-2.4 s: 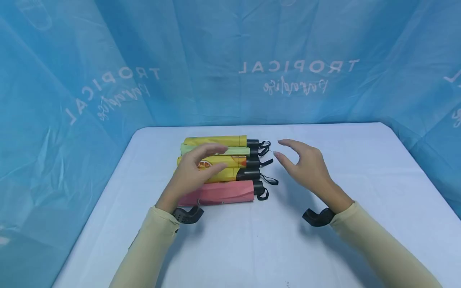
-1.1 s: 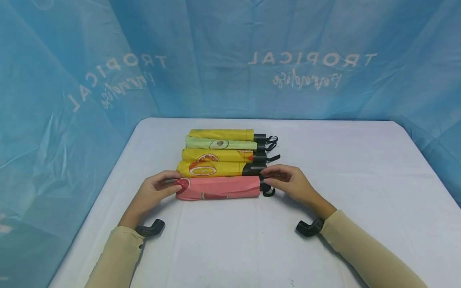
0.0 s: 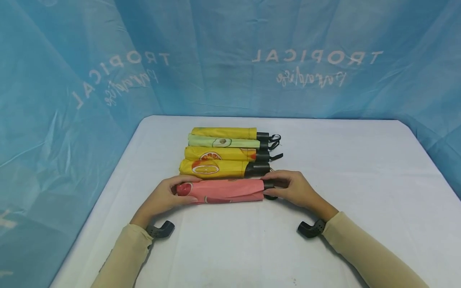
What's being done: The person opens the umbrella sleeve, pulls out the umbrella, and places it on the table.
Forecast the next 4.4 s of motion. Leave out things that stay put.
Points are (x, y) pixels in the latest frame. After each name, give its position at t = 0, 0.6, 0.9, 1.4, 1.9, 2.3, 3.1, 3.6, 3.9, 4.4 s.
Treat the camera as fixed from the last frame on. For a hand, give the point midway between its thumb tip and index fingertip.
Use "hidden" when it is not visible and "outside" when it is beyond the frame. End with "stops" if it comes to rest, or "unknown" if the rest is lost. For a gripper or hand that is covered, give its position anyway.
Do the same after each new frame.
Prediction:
black and pink folded umbrella: (269, 186) (269, 186) (270, 187) (271, 186) (271, 186) (273, 187) (275, 187) (278, 187) (280, 187) (283, 188)
right hand: (259, 185) (259, 186) (259, 186) (263, 186) (264, 185) (268, 185) (275, 185) (279, 186) (283, 186) (291, 186)

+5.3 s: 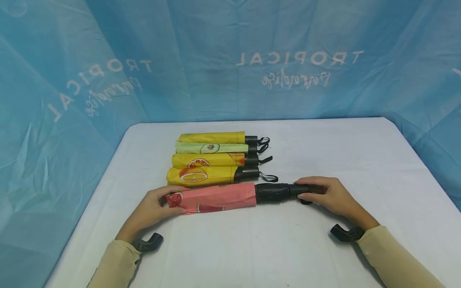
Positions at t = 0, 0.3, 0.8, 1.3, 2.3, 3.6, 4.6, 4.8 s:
black and pink folded umbrella: (279, 192) (281, 191) (286, 193) (296, 193) (316, 194) (323, 200) stops
left hand: (183, 199) (183, 199) (183, 199) (183, 200) (183, 200) (169, 171) (178, 181) (178, 181)
right hand: (293, 190) (297, 189) (308, 189) (322, 189) (347, 190) (258, 161) (243, 177) (244, 176)

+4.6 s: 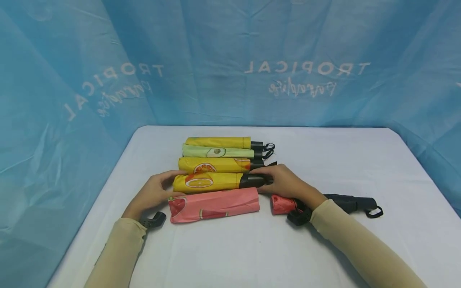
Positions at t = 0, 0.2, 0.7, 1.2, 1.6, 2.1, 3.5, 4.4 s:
yellow lemon umbrella sleeve: (207, 182) (207, 182) (208, 170) (216, 163) (219, 163) stops
black and light green folded umbrella: (253, 181) (253, 181) (256, 167) (269, 161) (273, 159) (275, 159) (282, 159) (289, 158)
left hand: (183, 183) (184, 183) (180, 170) (189, 160) (197, 161) (197, 162) (193, 164) (195, 166)
right hand: (248, 181) (248, 180) (254, 167) (265, 160) (268, 157) (275, 156) (291, 154) (299, 154)

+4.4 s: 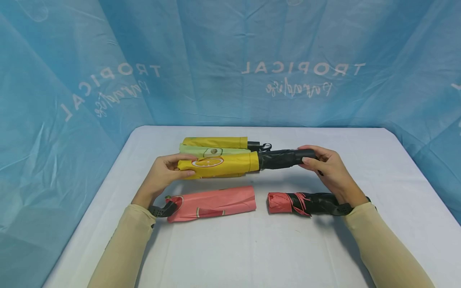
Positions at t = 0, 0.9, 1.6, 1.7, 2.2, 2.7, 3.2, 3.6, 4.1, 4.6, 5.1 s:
yellow lemon umbrella sleeve: (218, 166) (211, 164) (208, 165) (208, 165) (210, 167) (210, 172) (212, 180) stops
black and light green folded umbrella: (285, 158) (293, 156) (303, 159) (307, 160) (314, 164) (313, 173) (310, 179) (311, 185) (280, 176) stops
left hand: (191, 166) (183, 163) (178, 162) (178, 163) (181, 165) (182, 169) (186, 181) (188, 182) (183, 168) (168, 159) (173, 160)
right hand: (295, 154) (316, 151) (337, 154) (340, 155) (344, 161) (342, 169) (339, 178) (338, 181) (336, 179) (331, 177) (280, 148)

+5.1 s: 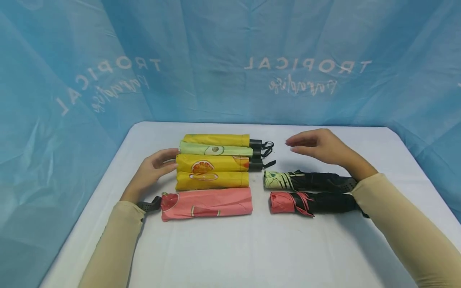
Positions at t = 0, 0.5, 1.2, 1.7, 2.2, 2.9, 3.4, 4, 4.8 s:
yellow orange-slice umbrella sleeve: (212, 164) (213, 165) (213, 168) (213, 168) (217, 157) (220, 153) (216, 152) (213, 153) (208, 155)
black and orange folded umbrella: (256, 165) (255, 166) (257, 168) (258, 167) (266, 153) (273, 147) (273, 146) (278, 145) (279, 145)
left hand: (173, 158) (176, 161) (187, 168) (187, 169) (187, 157) (189, 154) (186, 152) (183, 153) (178, 153)
right hand: (284, 147) (249, 162) (247, 168) (247, 167) (257, 153) (260, 146) (272, 141) (284, 139) (291, 138)

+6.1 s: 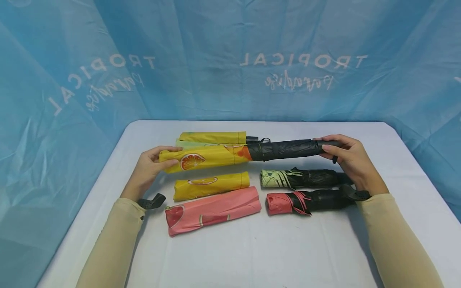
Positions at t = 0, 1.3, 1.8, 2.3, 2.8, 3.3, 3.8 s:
yellow orange-slice umbrella sleeve: (205, 158) (207, 164) (209, 169) stops
black and orange folded umbrella: (290, 150) (309, 163) (310, 170) (311, 171) (306, 170) stops
left hand: (175, 155) (179, 162) (183, 167) (188, 171) (174, 157) (169, 146) (172, 147)
right hand: (317, 142) (331, 156) (329, 164) (329, 169) (329, 168) (305, 141) (246, 143)

